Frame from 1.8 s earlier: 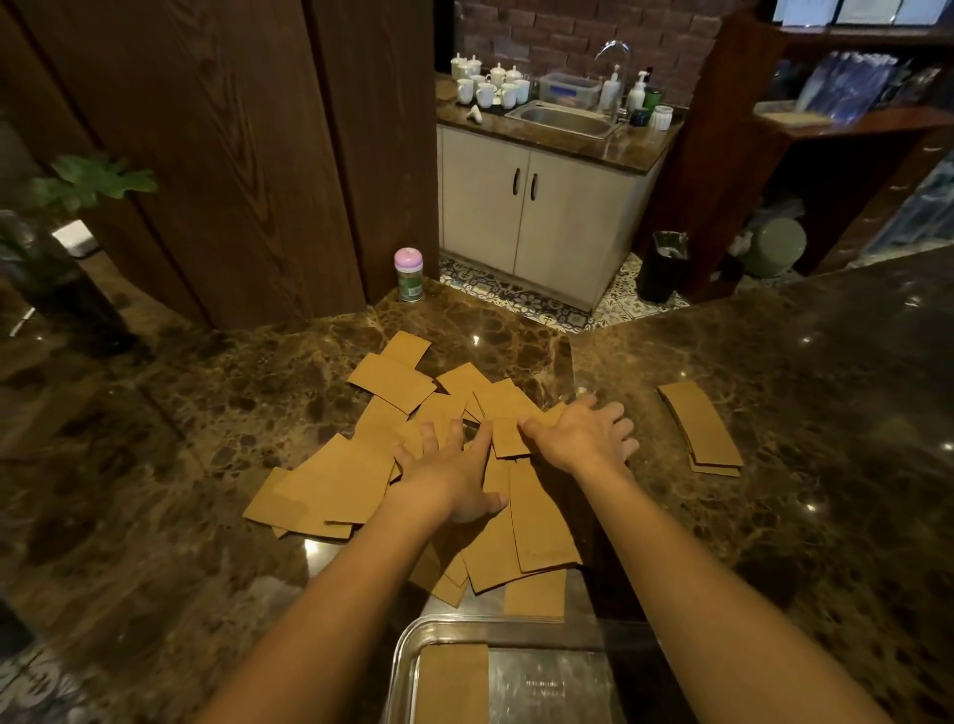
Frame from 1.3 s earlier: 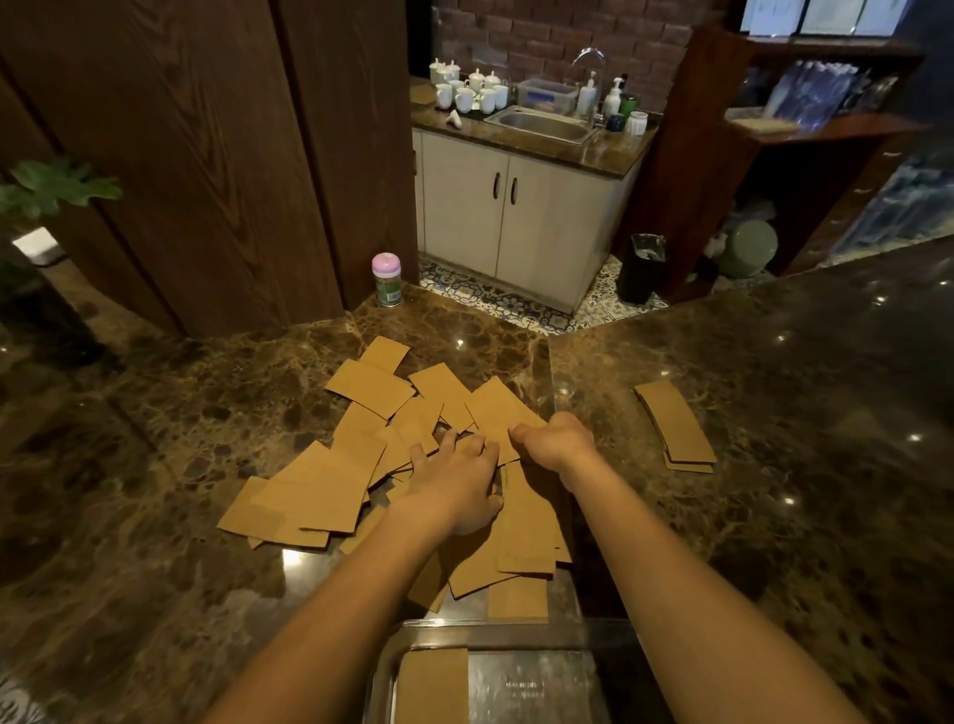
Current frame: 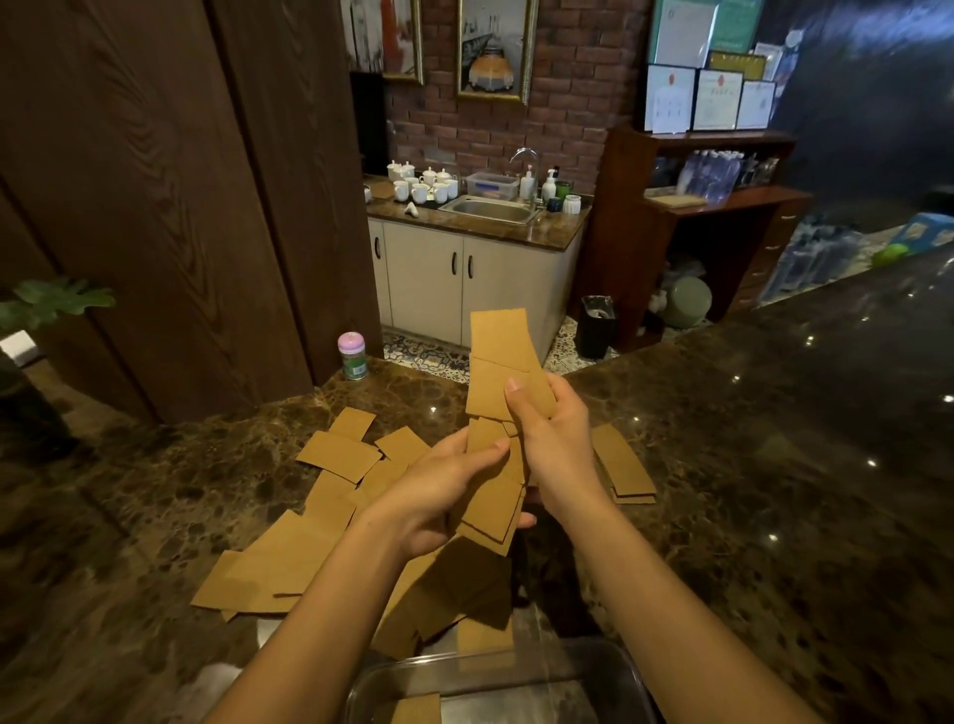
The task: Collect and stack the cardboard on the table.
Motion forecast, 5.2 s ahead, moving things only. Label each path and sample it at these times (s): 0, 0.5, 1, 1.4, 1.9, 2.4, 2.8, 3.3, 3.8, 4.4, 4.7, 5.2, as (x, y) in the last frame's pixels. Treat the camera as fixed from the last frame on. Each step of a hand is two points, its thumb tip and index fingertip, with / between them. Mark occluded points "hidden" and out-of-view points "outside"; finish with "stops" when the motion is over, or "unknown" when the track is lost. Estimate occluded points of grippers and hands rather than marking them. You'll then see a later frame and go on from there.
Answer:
stack of brown cardboard sleeves: (498, 425) (460, 442) (468, 458) (468, 481) (461, 540) (456, 530) (469, 515) (467, 463) (476, 459) (494, 460) (503, 455) (481, 471)
left hand: (513, 443)/(524, 431) (460, 445)/(463, 423) (461, 441)/(475, 444) (494, 477)/(485, 487) (496, 501)/(498, 485) (490, 509)/(479, 434) (488, 482)/(496, 469) (464, 464)/(479, 446) (475, 478)/(470, 454) (475, 462)/(460, 441) (487, 460)/(496, 469) (476, 464)/(474, 453)
right hand: (512, 378)/(514, 371) (527, 439)/(521, 412) (519, 465)/(500, 450) (482, 471)/(518, 380) (457, 464)/(453, 429) (451, 626)/(447, 493) (457, 599)/(449, 474) (451, 534)/(467, 447) (482, 508)/(484, 466) (507, 471)/(520, 457) (506, 467)/(503, 476) (503, 467)/(491, 461)

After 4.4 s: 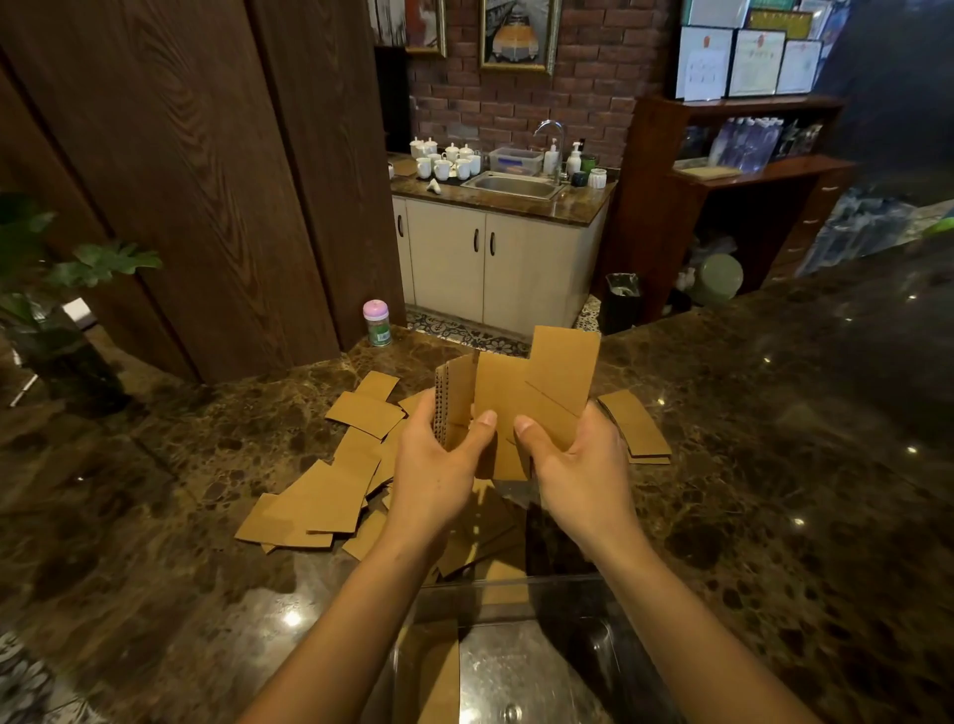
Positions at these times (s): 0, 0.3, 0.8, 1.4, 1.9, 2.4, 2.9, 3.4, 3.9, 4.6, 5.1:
stack of brown cardboard sleeves: (510, 403) (517, 397) (496, 412) (499, 411) (501, 424) (497, 431) (492, 448) (496, 451) (483, 451) (433, 493) (423, 558)
left hand: (492, 405)/(477, 388) (502, 403)/(511, 412) (493, 406)/(491, 399) (484, 409)/(493, 393) (456, 402)/(483, 400) (499, 405)/(517, 391) (477, 386)/(515, 391) (494, 402)/(505, 351) (502, 402)/(507, 357) (429, 427)/(458, 397) (387, 494)/(421, 441)
right hand: (522, 415)/(534, 401) (520, 405)/(518, 419) (518, 409)/(506, 403) (513, 424)/(509, 400) (518, 423)/(517, 402) (480, 443)/(509, 367) (462, 531)/(493, 407) (478, 533)/(506, 415) (476, 552)/(487, 420) (429, 610)/(421, 432) (411, 686)/(419, 527)

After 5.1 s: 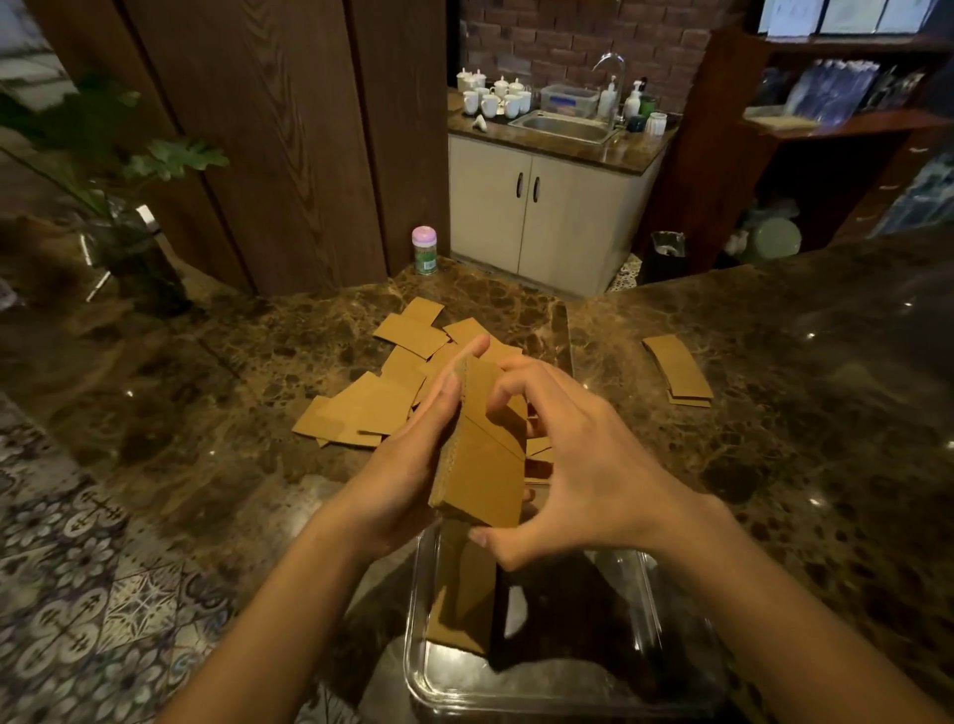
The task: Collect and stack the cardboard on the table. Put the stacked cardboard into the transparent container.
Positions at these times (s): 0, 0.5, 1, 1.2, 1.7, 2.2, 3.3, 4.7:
stack of brown cardboard sleeves: (481, 445) (482, 561) (454, 595) (452, 596) (453, 583) (457, 583) (474, 510) (474, 510)
second stack of brown cardboard sleeves: hidden hidden hidden hidden hidden hidden (382, 398) (485, 310)
left hand: (461, 373)/(489, 334) (443, 494)/(459, 461) (430, 485)/(452, 467) (430, 484)/(452, 467) (431, 488)/(453, 472) (432, 486)/(456, 471) (415, 405)/(374, 348) (484, 307)/(479, 285)
right hand: (477, 536)/(487, 408) (487, 647)/(490, 534) (456, 674)/(449, 546) (457, 676)/(449, 547) (457, 653)/(452, 552) (470, 669)/(461, 551) (493, 406)/(539, 359) (501, 344)/(509, 317)

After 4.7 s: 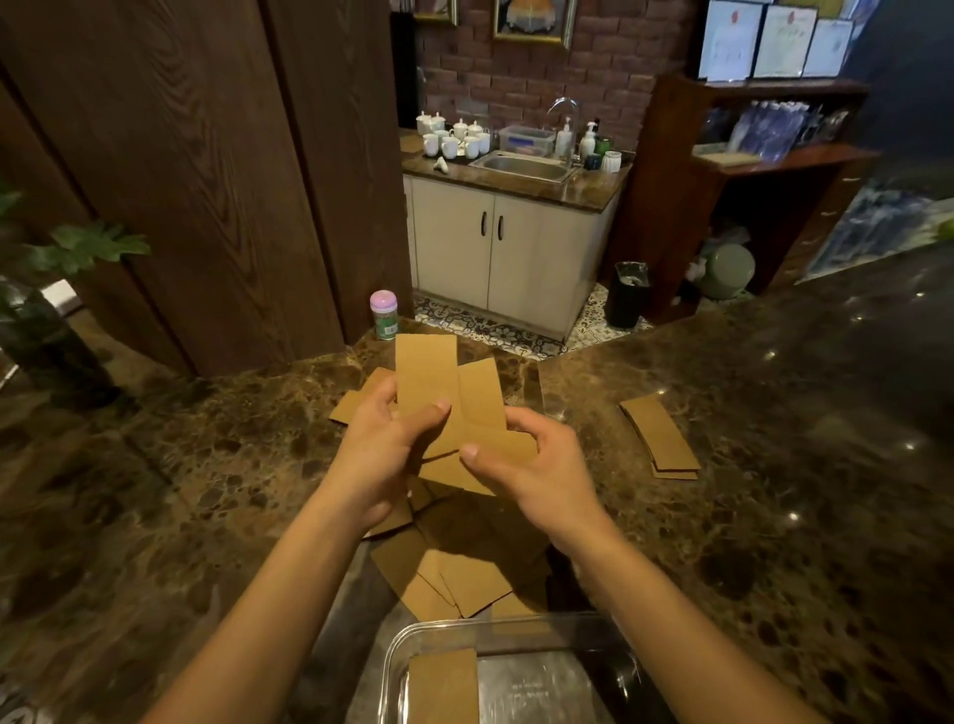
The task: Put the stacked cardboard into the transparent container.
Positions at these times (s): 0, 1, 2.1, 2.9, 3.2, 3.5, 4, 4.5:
second stack of brown cardboard sleeves: (447, 411) (497, 417) (509, 464) (507, 453) (504, 461) (503, 454) (491, 446) (453, 464)
left hand: (446, 408)/(440, 379) (520, 436)/(529, 416) (512, 496)/(506, 462) (494, 493)/(491, 471) (481, 488)/(474, 464) (475, 472)/(460, 452) (469, 436)/(477, 417) (452, 426)/(454, 391)
right hand: (467, 451)/(475, 416) (518, 402)/(547, 367) (537, 421)/(534, 374) (542, 393)/(543, 386) (588, 390)/(587, 381) (590, 413)/(588, 407) (541, 437)/(544, 435) (556, 444)/(560, 428)

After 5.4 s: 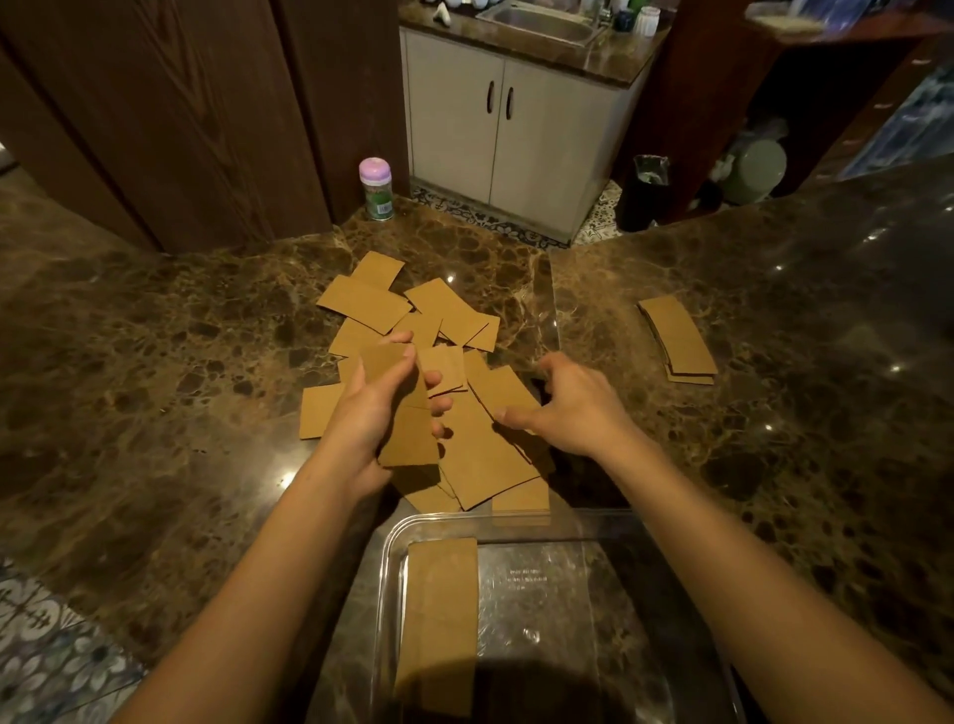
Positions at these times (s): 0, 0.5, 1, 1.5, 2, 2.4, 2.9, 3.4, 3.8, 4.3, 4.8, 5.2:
second stack of brown cardboard sleeves: (402, 406) (414, 421) (448, 383) (352, 413) (372, 415) (442, 397) (462, 408) (429, 342) (442, 365) (431, 376) (411, 374) (404, 371)
brown cardboard sleeve: (507, 406) (529, 387) (456, 372) hidden hidden hidden hidden hidden hidden hidden hidden hidden
brown cardboard sleeve: (480, 454) (480, 454) (463, 458) (447, 461) (484, 398) (505, 335) (495, 406) (429, 334) hidden hidden hidden hidden
brown cardboard sleeve: hidden hidden hidden hidden hidden hidden hidden hidden hidden (474, 488) (479, 477) (522, 370)
left hand: (420, 348)/(418, 333) (436, 378)/(437, 356) (465, 337)/(467, 325) (364, 364)/(358, 348) (388, 367)/(382, 348) (481, 359)/(468, 320) (501, 401)/(499, 347) (454, 307)/(439, 260) (452, 274)/(480, 299) (436, 319)/(450, 302) (411, 309)/(421, 299) (407, 309)/(411, 297)
right hand: (493, 410)/(535, 368) (554, 373)/(537, 385) (473, 369)/(480, 392) (473, 508)/(438, 423) (495, 386)/(490, 404) (537, 315)/(509, 304) (499, 347)/(489, 304) (474, 345)/(482, 353) (437, 449)/(451, 363) (431, 462)/(443, 365) (486, 505)/(463, 448) (547, 359)/(531, 354)

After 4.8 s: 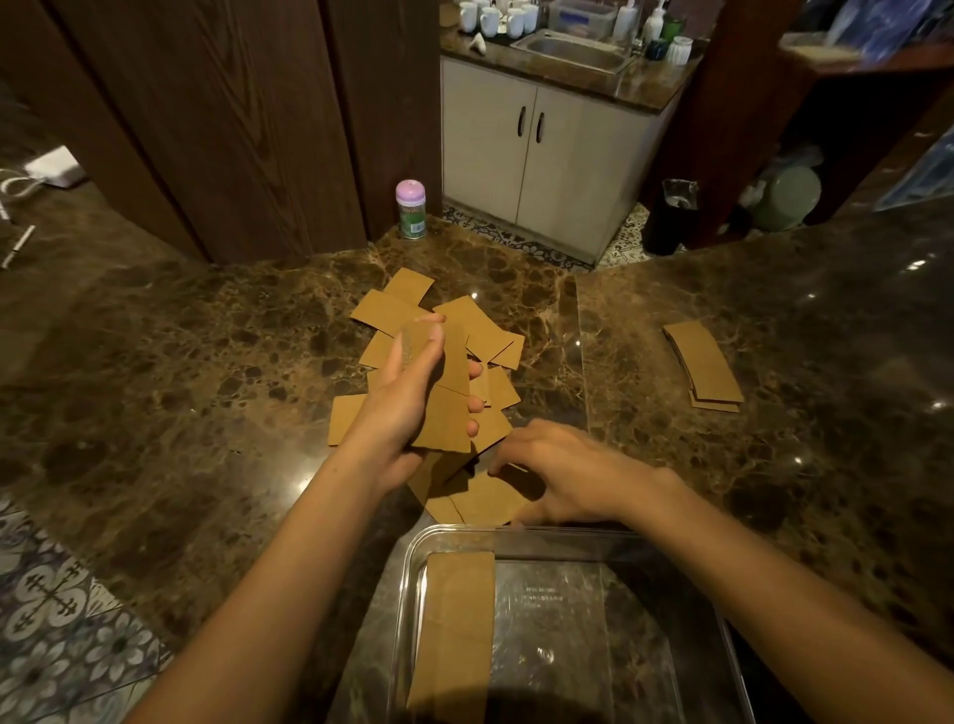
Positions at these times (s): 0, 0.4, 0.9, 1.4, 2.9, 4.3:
second stack of brown cardboard sleeves: (440, 388) (433, 385) (471, 382) (481, 360) (522, 434) (543, 653)
brown cardboard sleeve: (499, 493) (546, 389) (555, 354) (482, 357) hidden hidden
left hand: (443, 326)/(453, 317) (439, 326)/(443, 315) (520, 370)/(483, 315) (518, 338)/(472, 295) (510, 339)/(573, 376) (479, 718)/(505, 613)
right hand: (506, 521)/(484, 463) (571, 380)/(556, 375) (589, 344)/(587, 333) (496, 391)/(478, 436) (510, 533)/(526, 422) outside/(523, 606)

